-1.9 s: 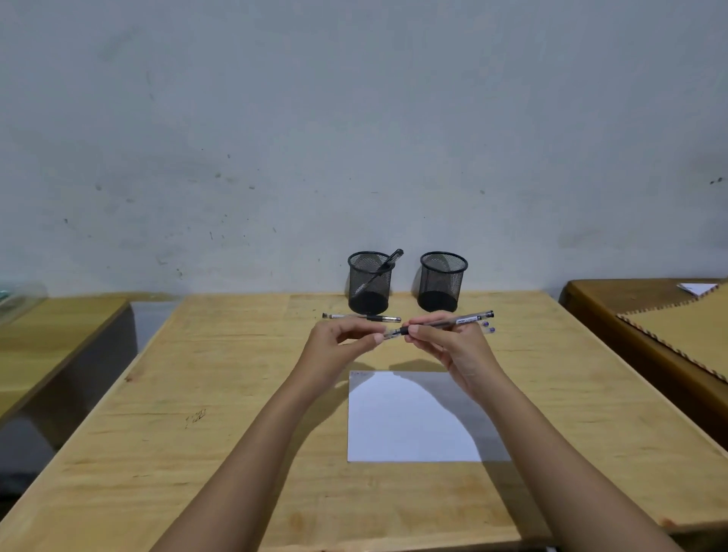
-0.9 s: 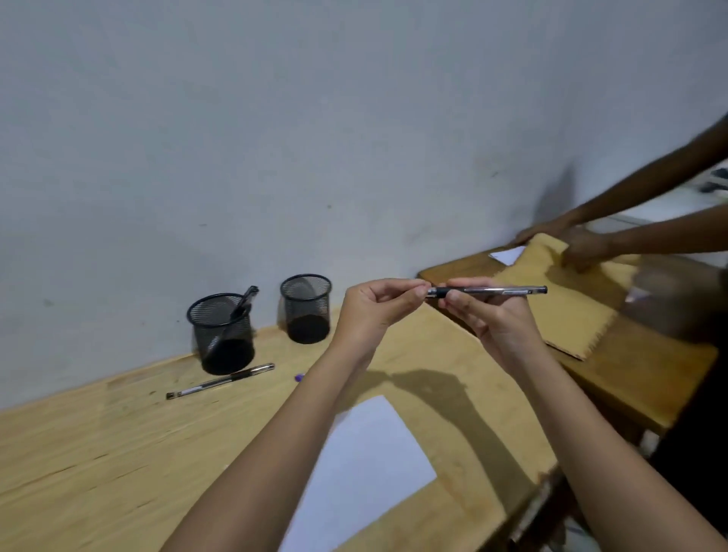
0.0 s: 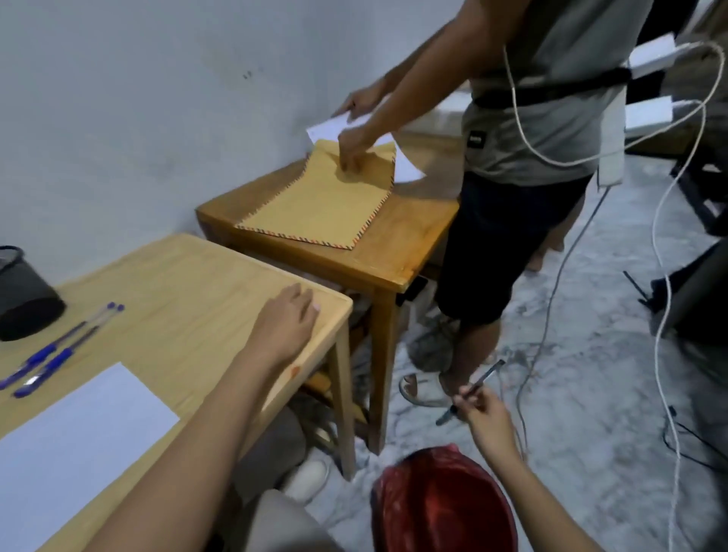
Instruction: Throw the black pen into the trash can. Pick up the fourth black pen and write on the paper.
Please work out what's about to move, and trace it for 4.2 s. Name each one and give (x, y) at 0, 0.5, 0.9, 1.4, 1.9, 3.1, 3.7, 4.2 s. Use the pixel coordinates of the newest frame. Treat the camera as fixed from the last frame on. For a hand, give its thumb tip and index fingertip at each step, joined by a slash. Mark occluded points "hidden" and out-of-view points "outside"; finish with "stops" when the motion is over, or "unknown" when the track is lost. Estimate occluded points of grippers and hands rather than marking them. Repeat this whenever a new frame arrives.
black gel pen: (471, 392) (475, 496) (455, 502) (428, 509) hidden hidden hidden hidden
left hand: (318, 299)/(311, 282) (335, 283)/(317, 262) (335, 281)/(319, 262) (336, 282)/(317, 264) (304, 287)/(281, 256) outside outside outside
right hand: (455, 402)/(460, 399) (476, 524)/(474, 523) (462, 497)/(467, 519) (486, 452)/(487, 465) (474, 314)/(483, 305) outside outside outside

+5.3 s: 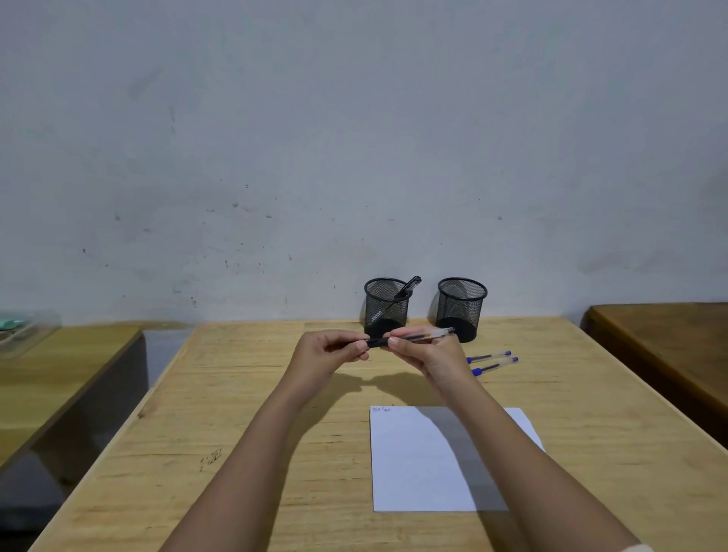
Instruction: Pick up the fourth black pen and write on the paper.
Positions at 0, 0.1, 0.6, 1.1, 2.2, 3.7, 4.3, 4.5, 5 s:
black gel pen with white label: (409, 338) (413, 340) (468, 359) (456, 367) (425, 379) (423, 380) (435, 379) (436, 385) (447, 364)
clear and black pen cap: (371, 343) (372, 345) (325, 368) (344, 382) stops
left hand: (362, 347)/(367, 338) (366, 349)/(372, 343) (333, 370)/(335, 363) (352, 383)/(352, 380) (387, 428)/(385, 399) (388, 429)/(388, 401) (387, 428)/(385, 401) (387, 428)/(386, 401) (345, 381)/(340, 365)
right hand: (389, 344)/(390, 336) (387, 349)/(389, 340) (446, 353)/(454, 354) (415, 375)/(425, 368) (396, 392)/(411, 389) (396, 395)/(410, 392) (404, 387)/(421, 388) (398, 373)/(411, 372) (413, 356)/(415, 348)

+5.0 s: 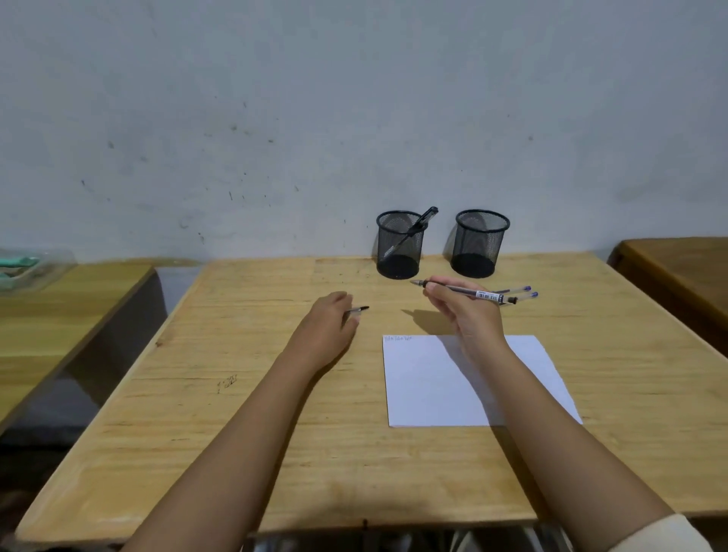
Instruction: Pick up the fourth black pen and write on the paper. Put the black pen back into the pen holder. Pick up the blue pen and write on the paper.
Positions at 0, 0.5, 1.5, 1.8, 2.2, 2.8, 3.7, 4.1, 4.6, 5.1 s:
black gel pen with white label: (464, 291) (467, 292) (475, 290) (476, 279) (414, 271) (466, 208) (409, 222) stops
clear and black pen cap: (355, 311) (383, 295) (419, 292) (423, 287) (381, 259) (503, 184) (419, 201) stops
blue gel pen: (521, 298) (521, 298) (521, 298) (521, 298) (521, 298) (521, 298) (521, 298) (521, 298) (490, 303) (460, 286)
blue pen cap: (473, 311) (473, 311) (473, 311) (473, 311) (473, 311) (473, 311) (473, 311) (473, 311) (466, 309) (426, 289)
left hand: (356, 314)/(351, 299) (383, 307)/(387, 297) (417, 298)/(420, 284) (417, 294)/(419, 280) (378, 261)/(378, 249) (394, 232)/(379, 216) (403, 242)/(393, 214) (389, 252)/(384, 239) (369, 302)/(356, 278) (419, 281)/(419, 275)
right hand: (427, 288)/(429, 279) (430, 296)/(429, 291) (434, 291)/(435, 287) (443, 285)/(439, 277) (447, 293)/(446, 285) (426, 227)/(440, 220) (418, 221)/(423, 215) (446, 246)/(441, 239) (497, 302)/(485, 296) (453, 290)/(446, 287)

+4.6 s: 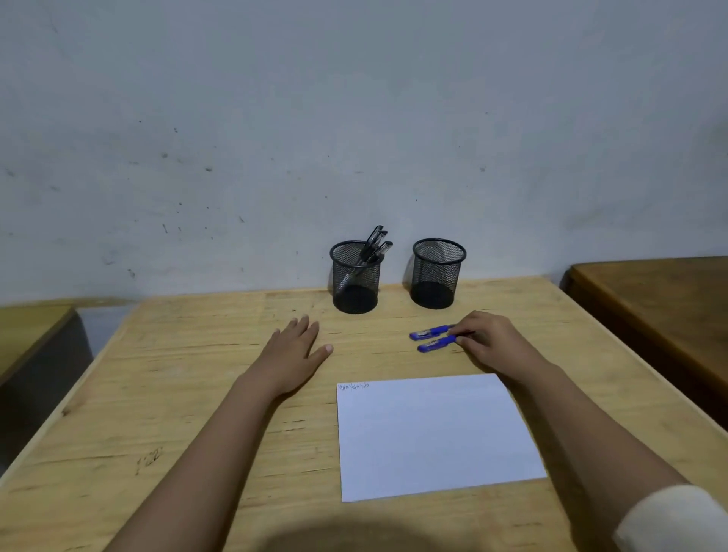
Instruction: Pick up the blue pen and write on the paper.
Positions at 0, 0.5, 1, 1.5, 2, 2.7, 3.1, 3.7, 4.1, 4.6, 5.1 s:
blue gel pen: (452, 339) (419, 327) (401, 329) (405, 318) (408, 310) (539, 304) (476, 341) (431, 341) (414, 355) (406, 354) (417, 352)
blue pen cap: (428, 347) (386, 330) (362, 328) (358, 323) (359, 317) (240, 335) (322, 370) stops
left hand: (330, 342)/(317, 316) (379, 322)/(379, 314) (357, 325)/(355, 321) (350, 323)/(351, 317) (351, 314)/(351, 310) (234, 326)/(236, 326) (320, 362)/(322, 363) (364, 397)/(364, 365) (369, 415)/(361, 369) stops
right hand: (458, 337)/(447, 331) (414, 328)/(407, 325) (400, 332)/(397, 325) (390, 317)/(387, 313) (390, 310)/(388, 303) (507, 294)/(505, 289) (434, 335)/(445, 332) (380, 345)/(399, 344) (380, 370)/(403, 365) (375, 371)/(398, 365) (383, 370)/(405, 364)

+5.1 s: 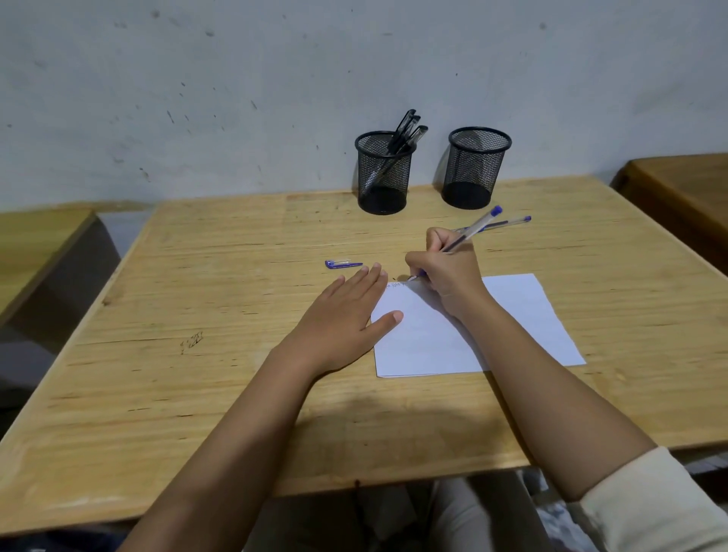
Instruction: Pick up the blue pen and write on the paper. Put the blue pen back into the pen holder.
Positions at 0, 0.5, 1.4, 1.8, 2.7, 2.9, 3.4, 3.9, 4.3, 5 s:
blue gel pen: (456, 242) (448, 246) (450, 240) (470, 245) (475, 217) (476, 217) (458, 230) (464, 234) (455, 223) (553, 156)
blue pen cap: (342, 264) (342, 264) (342, 264) (342, 264) (376, 227) (381, 230) (397, 238) (406, 239) (397, 225) (607, 83)
left hand: (397, 311)/(387, 268) (396, 311)/(386, 268) (396, 311)/(386, 267) (397, 310)/(387, 265) (370, 239)/(375, 225) (376, 241)/(380, 225) (387, 240)/(391, 230) (396, 240)/(399, 233) (385, 234)/(389, 220) (482, 107)/(483, 101)
right hand: (411, 268)/(437, 260) (407, 270)/(431, 264) (410, 268)/(427, 265) (416, 247)/(438, 245) (439, 221)/(430, 211) (437, 223)/(428, 214) (424, 238)/(416, 224) (431, 241)/(424, 225) (473, 227)/(461, 213) (513, 202)/(526, 185)

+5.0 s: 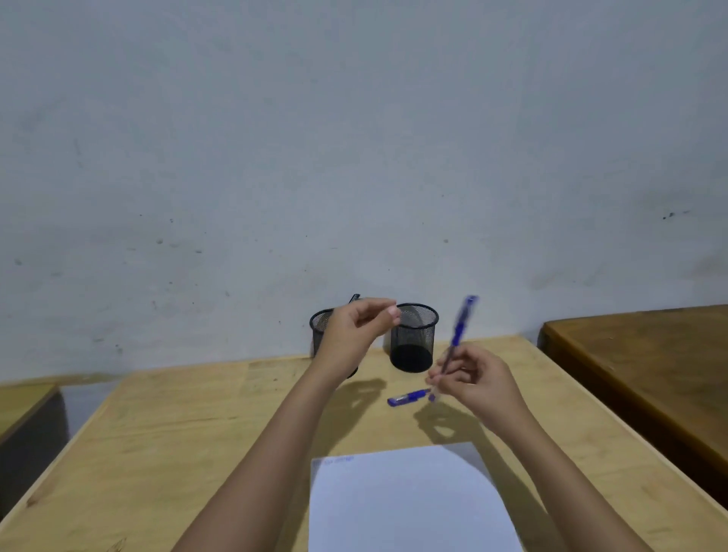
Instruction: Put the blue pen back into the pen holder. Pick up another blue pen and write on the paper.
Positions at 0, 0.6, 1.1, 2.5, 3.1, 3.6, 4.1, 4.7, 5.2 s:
blue gel pen: (454, 346) (447, 299) (431, 316) (418, 330) stops
blue pen cap: (469, 307) (469, 281) (442, 297) (437, 314) stops
blue gel pen: (425, 393) (425, 393) (425, 393) (414, 391) (392, 378) (485, 368) (430, 395) (400, 411) (397, 429)
blue pen cap: (398, 401) (398, 401) (398, 401) (389, 394) (346, 385) (244, 387) (304, 429) stops
left hand: (394, 312)/(396, 305) (422, 324)/(392, 301) (423, 322)/(391, 303) (384, 392)/(384, 382) (336, 388)/(340, 374) (234, 386)/(236, 379) (306, 423)/(305, 417) (337, 452)/(337, 417) (345, 499)/(342, 445)
right hand: (433, 380)/(439, 367) (440, 299)/(438, 302) (428, 312)/(423, 313) (409, 393)/(396, 389) (398, 382)/(396, 374) (459, 363)/(463, 360) (394, 395)/(401, 393) (358, 422)/(364, 416) (357, 438)/(376, 436)

